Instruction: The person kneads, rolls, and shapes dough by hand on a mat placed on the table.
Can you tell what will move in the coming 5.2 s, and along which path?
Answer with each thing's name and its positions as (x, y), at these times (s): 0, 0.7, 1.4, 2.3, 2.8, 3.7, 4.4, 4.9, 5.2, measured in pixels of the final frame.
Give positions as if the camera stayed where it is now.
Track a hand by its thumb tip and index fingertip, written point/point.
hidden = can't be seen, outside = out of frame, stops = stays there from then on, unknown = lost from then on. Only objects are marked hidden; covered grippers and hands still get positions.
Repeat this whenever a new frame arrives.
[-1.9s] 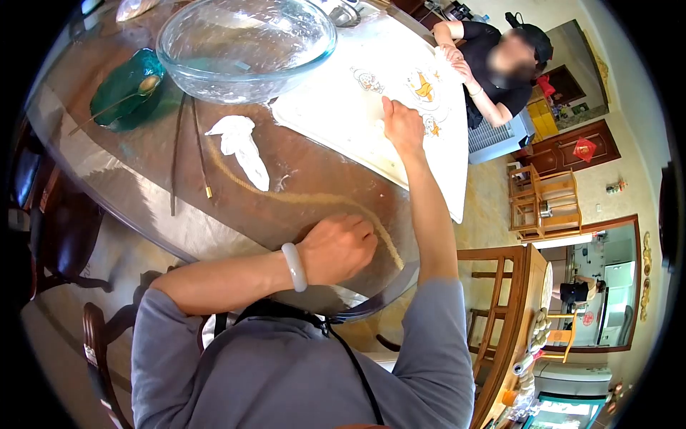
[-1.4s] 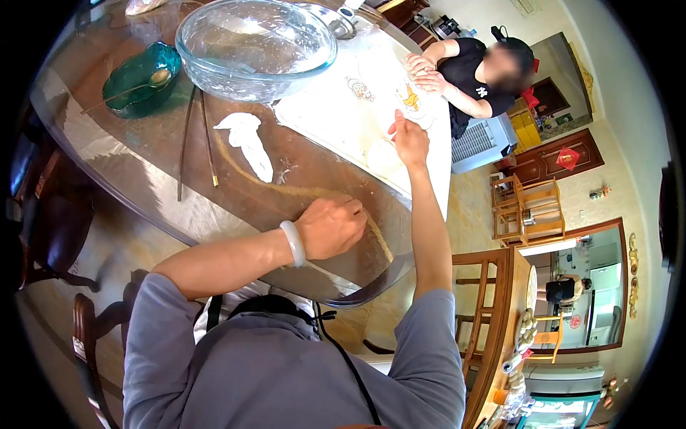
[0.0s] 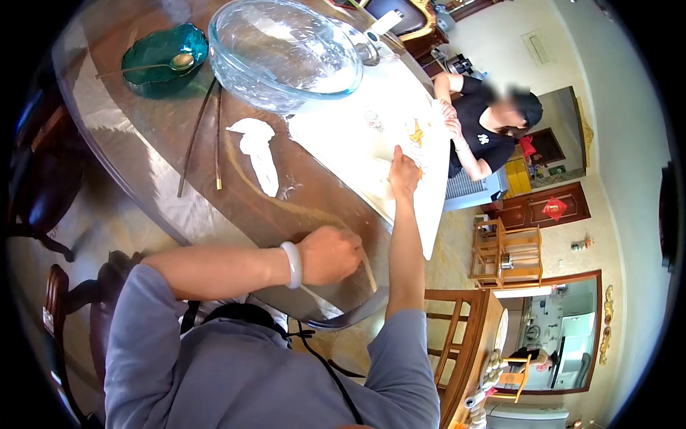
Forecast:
right hand: (397, 146)/(395, 162) (404, 147)/(395, 168) (380, 137)/(383, 158) (374, 146)/(375, 164) (397, 158)/(395, 158) (387, 144)/(387, 134) (403, 147)/(403, 141) (404, 153)/(402, 145) (406, 157)/(408, 146)

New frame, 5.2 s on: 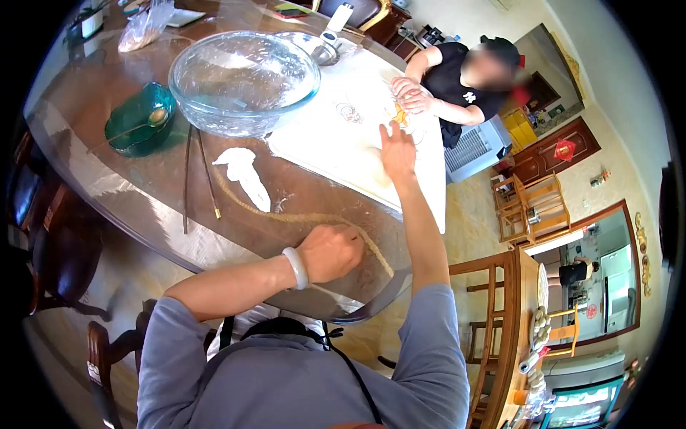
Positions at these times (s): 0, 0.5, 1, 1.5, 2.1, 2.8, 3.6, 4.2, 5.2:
left hand: (357, 253)/(350, 250) (361, 250)/(355, 246) (361, 258)/(357, 255) (364, 248)/(355, 246) (368, 247)/(367, 244) (399, 165)/(388, 148) (389, 167)/(383, 156) (392, 156)/(389, 136) (387, 153)/(372, 150)
right hand: (389, 139)/(387, 128) (386, 145)/(384, 137) (376, 146)/(375, 141) (433, 236)/(440, 223) (393, 312)/(410, 304) (419, 277)/(438, 264) (410, 184)/(425, 170) (425, 192)/(443, 181) (422, 191)/(437, 178)

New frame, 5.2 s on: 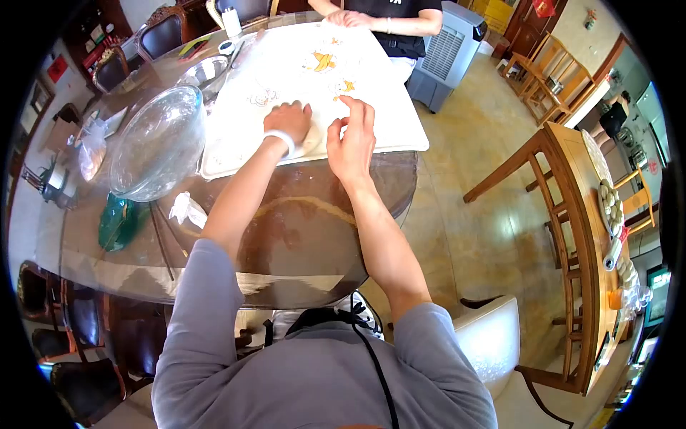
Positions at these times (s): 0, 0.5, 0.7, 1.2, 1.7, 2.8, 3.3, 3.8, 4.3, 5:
white dough lump: (304, 135) (306, 140) (306, 136) (299, 135) (300, 136) (291, 139) (291, 129) (295, 130) (286, 134) (293, 130)
left hand: (305, 107)/(295, 114) (322, 113)/(301, 115) (323, 110)/(299, 111) (302, 104)/(295, 116) (310, 100)/(296, 115) (304, 110)/(298, 110) (301, 105)/(290, 109) (303, 102)/(289, 111) (292, 122)/(279, 110) (308, 115)/(291, 99)
right hand: (340, 123)/(344, 100) (333, 124)/(341, 99) (338, 123)/(341, 100) (333, 123)/(338, 99) (331, 126)/(334, 102) (329, 132)/(333, 108) (328, 134)/(331, 109) (328, 134)/(329, 111) (328, 131)/(330, 109) (330, 129)/(332, 105)

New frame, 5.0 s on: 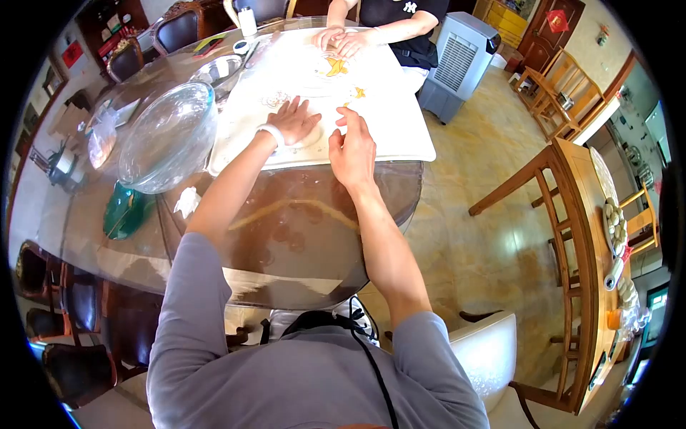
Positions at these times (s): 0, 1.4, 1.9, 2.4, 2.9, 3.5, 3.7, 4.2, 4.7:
white dough lump: (302, 133) (302, 137) (302, 135) (304, 144) (305, 143) (270, 163) (269, 187) (258, 179) (272, 192)
left hand: (317, 120)/(302, 102) (312, 111)/(303, 123) (313, 110)/(307, 112) (304, 144)/(305, 119) (289, 110)/(302, 113) (252, 157)/(257, 148) (249, 166)/(261, 154) (246, 166)/(260, 141) (287, 199)/(291, 170)
right hand: (338, 134)/(342, 111) (334, 138)/(338, 113) (336, 138)/(340, 114) (334, 142)/(337, 122) (311, 120)/(317, 112) (274, 160)/(288, 152) (267, 174)/(288, 166) (242, 153)/(261, 144) (226, 174)/(230, 162)

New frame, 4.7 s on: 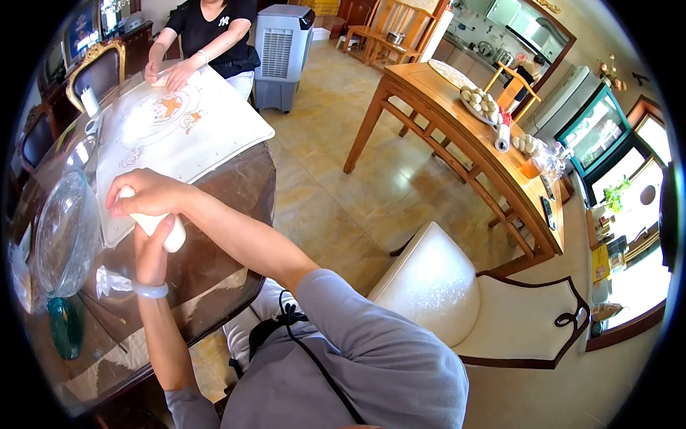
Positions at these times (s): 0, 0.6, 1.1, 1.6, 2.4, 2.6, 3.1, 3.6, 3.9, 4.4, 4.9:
white dough lump: (152, 218) (135, 212) (140, 216) (129, 205) (133, 200) (143, 190) (141, 208) (152, 197) (146, 211) (144, 194) (148, 211)
left hand: (165, 216)/(160, 196) (150, 215)/(131, 202) (148, 224)/(145, 204) (152, 215)/(123, 203) (147, 218)/(135, 208) (170, 215)/(148, 196) (155, 210)/(139, 197) (159, 220)/(150, 199) (163, 220)/(163, 204) (161, 216)/(140, 200) (157, 212)/(154, 201)
right hand: (114, 218)/(114, 209) (118, 231)/(124, 196) (121, 217)/(117, 198) (113, 226)/(129, 171) (116, 218)/(132, 162) (123, 188)/(139, 164) (119, 199)/(131, 164) (137, 155)/(134, 175) (123, 186)/(127, 178) (124, 183)/(136, 166) (123, 198)/(127, 167)

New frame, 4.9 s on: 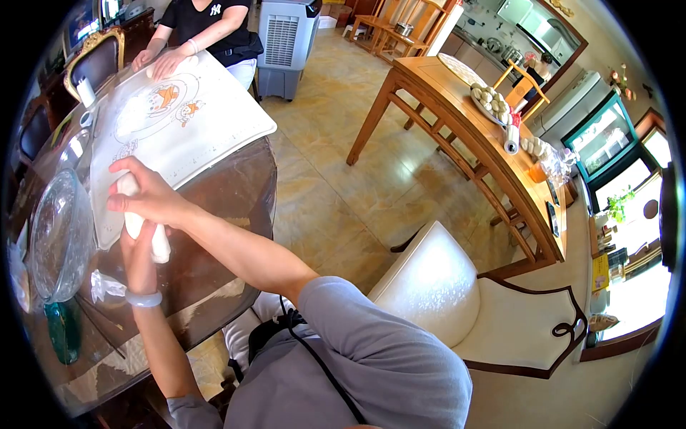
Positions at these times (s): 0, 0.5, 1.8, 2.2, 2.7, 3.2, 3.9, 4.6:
white dough lump: (139, 218) (152, 211) (139, 205) (149, 202) (131, 204) (148, 204) (150, 201) (144, 209)
left hand: (149, 218)/(146, 205) (157, 225)/(141, 198) (157, 218)/(147, 213) (174, 230)/(142, 206) (152, 218)/(140, 210) (172, 232)/(142, 202) (170, 230)/(153, 204) (163, 219)/(144, 208)
right hand: (111, 207)/(115, 170) (121, 172)/(126, 179) (122, 180)/(128, 168) (134, 155)/(138, 168) (114, 194)/(127, 166) (128, 161)/(132, 166) (135, 151)/(136, 168) (118, 186)/(128, 181)

